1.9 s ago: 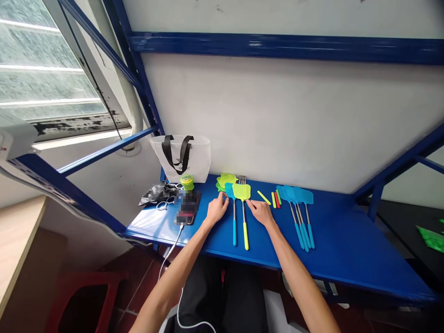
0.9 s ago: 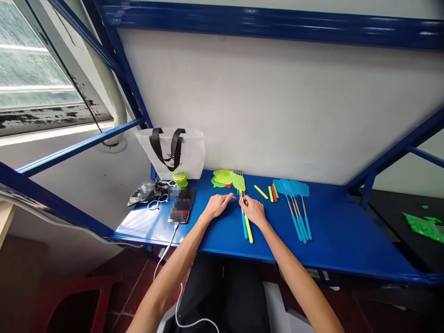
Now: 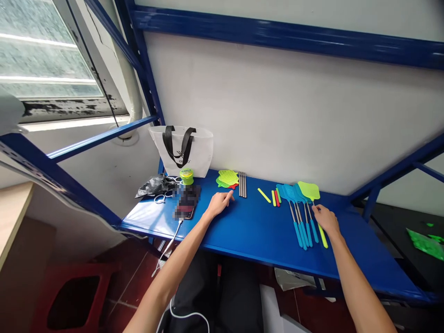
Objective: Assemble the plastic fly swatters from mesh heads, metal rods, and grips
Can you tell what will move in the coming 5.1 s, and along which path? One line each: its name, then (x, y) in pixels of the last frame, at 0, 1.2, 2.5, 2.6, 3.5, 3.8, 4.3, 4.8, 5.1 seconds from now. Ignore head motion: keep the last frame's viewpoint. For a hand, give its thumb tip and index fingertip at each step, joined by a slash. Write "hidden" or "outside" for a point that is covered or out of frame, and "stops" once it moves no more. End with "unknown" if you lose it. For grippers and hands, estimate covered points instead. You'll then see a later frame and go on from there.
metal rod: (243, 185) (243, 185) (248, 194) (249, 194) (246, 214) (241, 217) stops
metal rod: (246, 185) (246, 185) (250, 191) (250, 192) (248, 208) (244, 212) stops
left hand: (233, 191)/(233, 202) (231, 187)/(230, 177) (232, 188)/(231, 184) (232, 188)/(231, 185) (231, 188)/(232, 184) (231, 187)/(230, 187) (235, 191)/(228, 179) stops
right hand: (313, 206)/(312, 210) (268, 194)/(266, 187) (249, 196)/(246, 201) (249, 197)/(247, 199) (243, 208)/(241, 209) (258, 192)/(255, 194) (262, 194)/(263, 189) (264, 196)/(263, 189) (266, 197)/(266, 190)

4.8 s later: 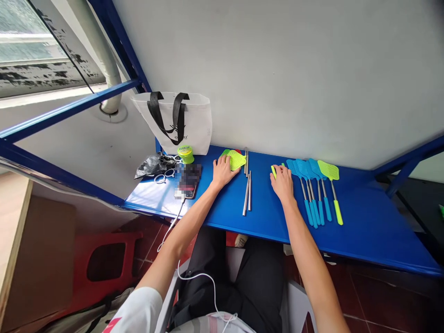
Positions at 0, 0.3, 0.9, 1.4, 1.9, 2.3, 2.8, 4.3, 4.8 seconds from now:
metal rod: (246, 196) (246, 196) (246, 196) (246, 196) (246, 196) (246, 196) (246, 196) (235, 160) (233, 161)
yellow-green grip: hidden hidden (275, 173) (270, 173) (270, 174) (268, 173) (262, 173) (268, 172) (265, 175)
yellow-green grip: (274, 172) (277, 169) (271, 169) (269, 173) (269, 171) (268, 171) (261, 173) (269, 174) (269, 174)
left hand: (240, 167)/(233, 157) (239, 167)/(233, 158) (231, 170)/(234, 159) (227, 170)/(237, 158) (242, 170)/(237, 160) (241, 170)/(236, 161) (241, 168)/(244, 166) (228, 149)/(229, 159) (224, 151)/(226, 160)
right hand: (272, 173)/(272, 166) (275, 174)/(275, 166) (274, 175)/(270, 167) (267, 173)/(266, 168) (268, 175)/(265, 170) (264, 173)/(263, 172) (262, 175)/(257, 172) (267, 170)/(266, 170) (258, 173)/(255, 172)

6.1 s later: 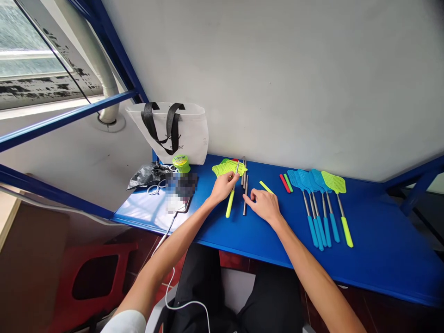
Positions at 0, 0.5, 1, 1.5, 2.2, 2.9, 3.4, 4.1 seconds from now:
metal rod: (234, 179) (236, 188) (236, 188) (236, 188) (236, 188) (236, 188) (237, 189) (245, 194)
metal rod: (246, 196) (253, 191) (235, 177) (225, 170) (226, 169) (247, 185) (253, 189) (255, 191)
yellow-green grip: (230, 204) (237, 213) (237, 213) (237, 213) (237, 213) (237, 213) (238, 214) (238, 219)
yellow-green grip: (266, 188) (266, 188) (263, 187) (256, 192) (257, 192) (244, 214) (253, 215) (248, 214)
left hand: (240, 173)/(233, 184) (242, 185)/(231, 191) (238, 168)/(239, 179) (222, 160)/(227, 171) (227, 162)/(231, 171) (253, 186)/(242, 196) (238, 185)/(233, 192) (248, 191)/(241, 198)
right hand: (245, 194)/(252, 201) (251, 191)/(255, 200) (257, 185)/(259, 188) (251, 189)/(250, 190) (251, 190)/(249, 190) (244, 196)/(250, 203) (252, 196)/(256, 205) (252, 195)/(255, 205)

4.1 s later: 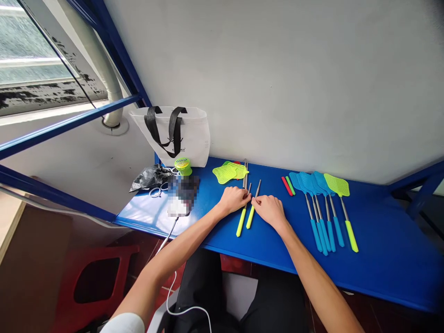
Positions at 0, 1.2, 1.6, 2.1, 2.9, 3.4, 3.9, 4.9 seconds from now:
metal rod: (257, 193) (252, 192) (252, 192) (252, 192) (259, 192) (259, 181) (268, 180) (285, 179)
yellow-green grip: (250, 217) (245, 217) (245, 217) (245, 217) (247, 213) (267, 209) (271, 209) (277, 210)
yellow-green mesh head: (236, 171) (236, 171) (236, 171) (236, 171) (236, 170) (235, 169) (240, 172) (263, 169)
yellow-green mesh head: (222, 174) (222, 174) (222, 174) (222, 174) (227, 170) (230, 167) (234, 170) (222, 184)
left hand: (250, 194)/(243, 201) (246, 181)/(241, 190) (246, 182)/(241, 189) (246, 181)/(241, 189) (232, 176)/(221, 165) (238, 177)/(236, 157) (244, 184)/(244, 159) (224, 187)/(231, 185)
right hand: (255, 198)/(257, 208) (260, 187)/(262, 194) (260, 189)/(263, 196) (253, 191)/(259, 198) (257, 192)/(260, 196) (258, 183)/(257, 185) unknown

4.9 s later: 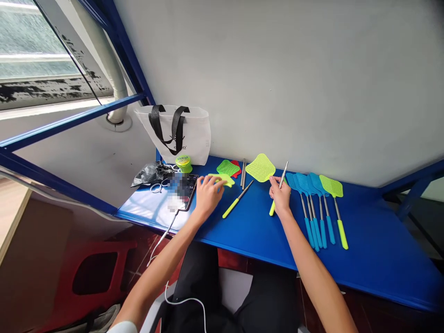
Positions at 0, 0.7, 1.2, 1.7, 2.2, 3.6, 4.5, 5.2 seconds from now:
metal rod: (282, 179) (269, 183) (254, 192) (254, 187) (255, 188) (259, 194) (252, 194) (251, 183)
yellow-green grip: (273, 207) (271, 211) (271, 217) (269, 217) hidden (268, 223) (259, 222) (256, 209)
yellow-green mesh head: (261, 167) (250, 163) (230, 157) (233, 160) (236, 161) (249, 165) (245, 166) (245, 157)
yellow-green mesh head: (222, 180) (223, 192) stops
left hand: (224, 185)/(230, 183) (253, 164)/(251, 168) (234, 156)/(232, 155) (238, 159)/(238, 161) (240, 161)/(241, 165) unknown
right hand: (270, 175)/(271, 179) (265, 178)/(259, 185) (249, 188)/(245, 191) (252, 185)/(250, 192) (252, 187)/(251, 190) (255, 181)/(250, 189) (247, 187)/(248, 194) (249, 186)/(251, 197)

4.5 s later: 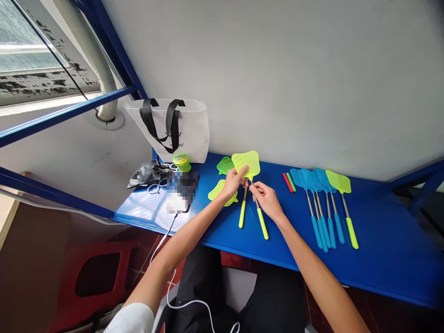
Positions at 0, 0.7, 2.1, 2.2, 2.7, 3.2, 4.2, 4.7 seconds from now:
metal rod: (245, 192) (245, 192) (245, 192) (245, 192) (245, 195) (246, 197) (258, 198) (261, 198)
metal rod: (254, 193) (252, 182) (253, 193) stops
yellow-green grip: (242, 214) (242, 214) (242, 214) (242, 214) (242, 224) (247, 228) (280, 234) (283, 232)
yellow-green grip: (263, 224) (259, 211) (253, 220) stops
yellow-green mesh head: (246, 164) (245, 154) (254, 171) stops
yellow-green mesh head: (222, 192) (222, 192) (221, 190) (222, 188) (223, 176) (222, 154) (233, 162) (238, 165)
left hand: (250, 163)/(244, 175) (254, 169)/(250, 179) (232, 193)/(222, 178) (232, 196)/(221, 176) (230, 179)/(227, 163) (223, 151)/(221, 151) (235, 155)/(233, 159) (241, 159)/(238, 165)
right hand: (249, 186)/(250, 193) (251, 185)/(253, 196) (250, 190)/(254, 198) (246, 192)/(251, 199) (243, 199)/(248, 208) (246, 199)/(249, 207) (251, 186)/(248, 194) (253, 186)/(248, 190)

